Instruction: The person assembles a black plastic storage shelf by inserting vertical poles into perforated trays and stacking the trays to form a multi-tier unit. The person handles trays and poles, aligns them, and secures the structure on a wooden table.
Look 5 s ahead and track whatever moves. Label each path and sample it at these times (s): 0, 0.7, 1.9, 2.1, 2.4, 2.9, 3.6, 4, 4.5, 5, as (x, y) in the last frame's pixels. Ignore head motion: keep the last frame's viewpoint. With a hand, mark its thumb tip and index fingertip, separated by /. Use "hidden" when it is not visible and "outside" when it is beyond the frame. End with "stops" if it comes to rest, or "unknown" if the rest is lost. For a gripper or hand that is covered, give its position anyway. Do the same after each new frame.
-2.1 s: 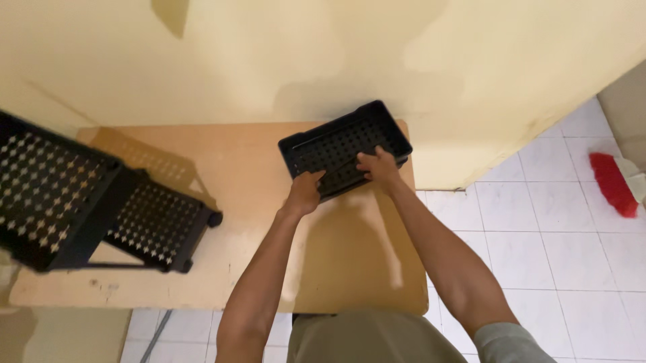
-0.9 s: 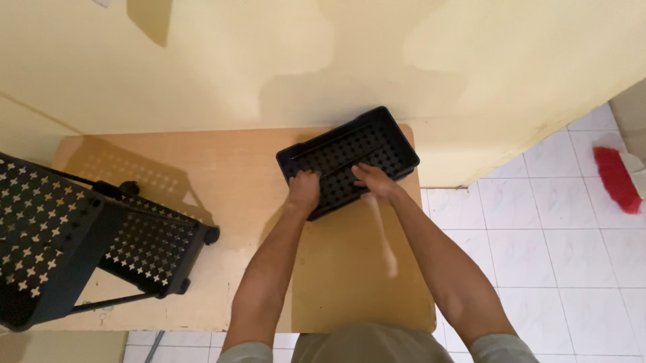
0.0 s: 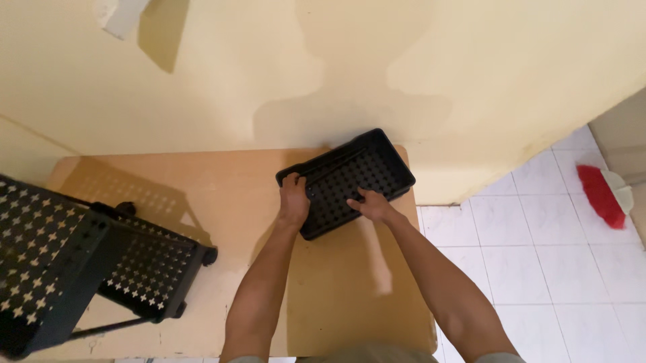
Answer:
black two-tier wheeled shelf: (91, 264) (91, 264) (44, 259) (43, 265) (57, 264) (88, 257) (117, 239) (113, 239) (119, 239) (97, 250)
left hand: (301, 194)/(303, 178) (259, 219)/(263, 215) (48, 263)/(48, 241) (51, 269)/(50, 251) (37, 275)/(28, 250) (42, 286)/(33, 262) (82, 288)/(74, 282) (100, 293)/(90, 286) (86, 306)/(71, 287) (90, 297)/(78, 280)
right hand: (348, 202)/(361, 188) (308, 214)/(314, 194) (83, 306)/(103, 262) (90, 298)/(109, 260) (129, 275)/(142, 247) (169, 235)/(172, 209) (190, 158)/(187, 127) (144, 206)/(184, 161) (157, 189)/(181, 145) (136, 293)/(131, 221)

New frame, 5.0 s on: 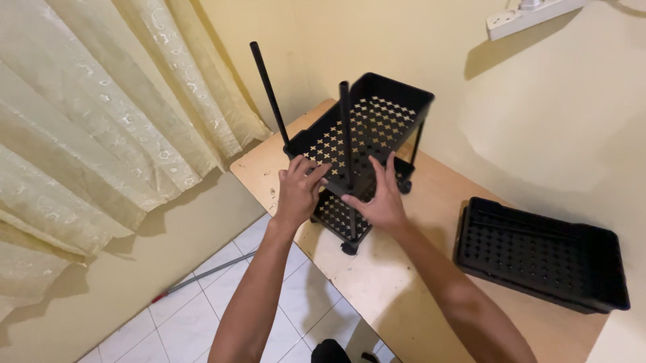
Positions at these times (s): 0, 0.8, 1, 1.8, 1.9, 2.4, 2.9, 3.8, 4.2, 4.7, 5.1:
black two-tier wheeled shelf: (359, 156) (339, 161) (337, 162) (336, 159) (336, 159) (335, 161) (333, 165) (339, 164) (339, 163) stops
black pole: (346, 134) (346, 134) (346, 134) (387, 115) (386, 115) (386, 119) (387, 124) (387, 121) (388, 120) (391, 119) (394, 114)
left hand: (323, 180)/(328, 166) (360, 182)/(351, 169) (360, 149)/(367, 139) (376, 131)/(383, 162) (378, 135)/(382, 164) (397, 122)/(382, 154) (405, 137)/(392, 157) (388, 169)/(397, 162) (385, 169)/(388, 159) stops
right hand: (344, 199)/(374, 155) (367, 184)/(386, 144) (362, 187)/(382, 142) (371, 187)/(386, 147) (370, 177)/(386, 140) (360, 191)/(377, 157) (360, 198)/(377, 157) (364, 195)/(378, 151) (365, 193)/(381, 148) stops

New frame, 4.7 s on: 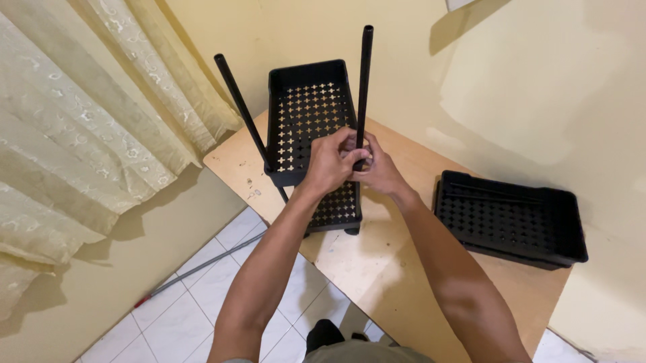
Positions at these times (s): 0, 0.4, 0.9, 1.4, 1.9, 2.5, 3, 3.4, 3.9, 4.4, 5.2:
black pole: (363, 96) (366, 91) (371, 92) (375, 89) (382, 84) (420, 153) (435, 250) (454, 232) (490, 221) (490, 222) (499, 200)
left hand: (362, 152)/(360, 139) (363, 151)/(363, 138) (366, 151)/(365, 142) (368, 150)/(372, 135) (372, 144)/(369, 137) (374, 198)/(379, 195) (390, 247)/(393, 242) (408, 221)/(400, 219) (426, 208)/(420, 205) (436, 212)/(421, 206) (440, 212)/(435, 205)
right hand: (344, 175)/(358, 131) (344, 171)/(359, 129) (348, 169)/(359, 131) (352, 166)/(360, 128) (366, 191)/(391, 154) (454, 218)/(452, 212) (478, 236)/(485, 228) (500, 232)/(504, 235) (523, 227)/(521, 230) (513, 235)/(527, 238) (526, 224)/(541, 221)

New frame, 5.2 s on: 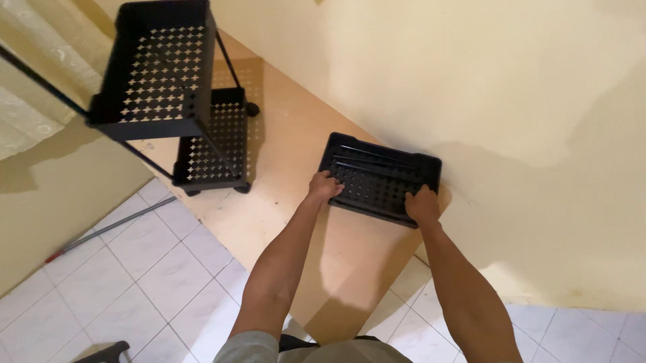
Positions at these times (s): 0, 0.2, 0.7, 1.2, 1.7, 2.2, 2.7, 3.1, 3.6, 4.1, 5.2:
black two-tier wheeled shelf: (177, 96) (177, 96) (177, 96) (177, 96) (182, 101) (184, 85) (189, 87) (168, 84) (171, 89) (178, 83) (177, 83)
black pole: (41, 83) (41, 83) (41, 83) (41, 83) (41, 83) (36, 34) (64, 39) (81, 30) (86, 31) (95, 26) (99, 24)
left hand: (334, 180)/(333, 172) (320, 185)/(324, 179) (224, 220)/(237, 212) (126, 198)/(138, 192) (96, 116)/(92, 98) (124, 105)/(130, 98) (145, 106)/(151, 98) (158, 106)/(166, 98) (166, 96)/(176, 83) (174, 87)/(176, 80) (173, 92)/(177, 80)
right hand: (407, 193)/(422, 190) (401, 194)/(415, 188) (316, 191)/(321, 190) (211, 180)/(214, 177) (161, 138)/(162, 120) (163, 120)/(176, 102) (206, 109)/(203, 94) (179, 124)/(195, 85) (179, 126)/(195, 89) (192, 117)/(201, 87) (186, 119)/(201, 87)

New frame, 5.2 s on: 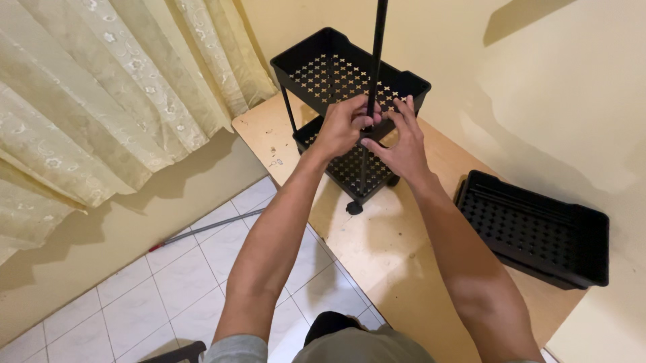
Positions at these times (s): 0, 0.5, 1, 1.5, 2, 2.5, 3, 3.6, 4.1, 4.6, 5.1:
black pole: (376, 61) (375, 62) (365, 61) (339, 63) (392, 181) (420, 269) (462, 251) (507, 217) (509, 213) (508, 206) hidden
left hand: (370, 119)/(377, 109) (370, 125)/(378, 111) (371, 113)/(368, 104) (337, 116)/(339, 97) (342, 202)/(349, 192) (378, 265)/(377, 252) (418, 229)/(397, 223) (454, 204)/(443, 193) (462, 202)/(455, 201) (456, 203)/(450, 191) (437, 206)/(442, 198)
right hand: (365, 143)/(385, 117) (364, 145)/(384, 119) (365, 145)/(385, 118) (377, 133)/(392, 111) (456, 152)/(432, 145) (470, 251)/(476, 252) (512, 262)/(509, 259) (549, 227)/(545, 231) (538, 224)/(540, 234) (534, 220)/(543, 228) (528, 226)/(533, 224)

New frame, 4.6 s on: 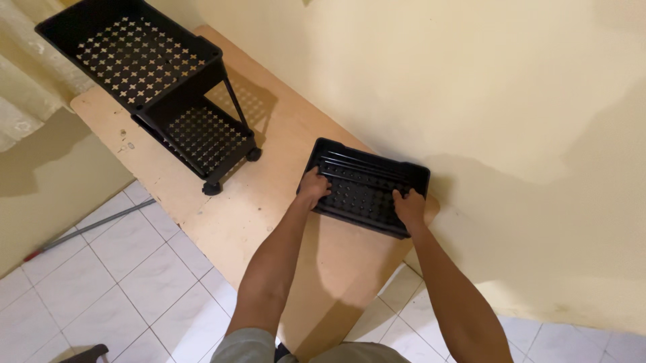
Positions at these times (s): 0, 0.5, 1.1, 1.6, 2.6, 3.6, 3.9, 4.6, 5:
black two-tier wheeled shelf: (161, 91) (161, 91) (161, 91) (161, 91) (165, 84) (155, 87) (149, 96) (183, 129) (195, 132)
left hand: (324, 179)/(322, 167) (291, 186)/(298, 177) (174, 267)/(183, 260) (139, 266)/(145, 259) (154, 131)/(147, 111) (145, 65)/(149, 65) (95, 42)/(103, 50) (69, 93)/(95, 104) (90, 102)/(115, 102)
right hand: (394, 189)/(404, 196) (381, 198)/(388, 194) (298, 232)/(302, 230) (254, 229)/(257, 229) (216, 145)/(223, 137) (184, 106)/(188, 115) (145, 94)/(156, 100) (97, 118)/(117, 118) (109, 131)/(132, 124)

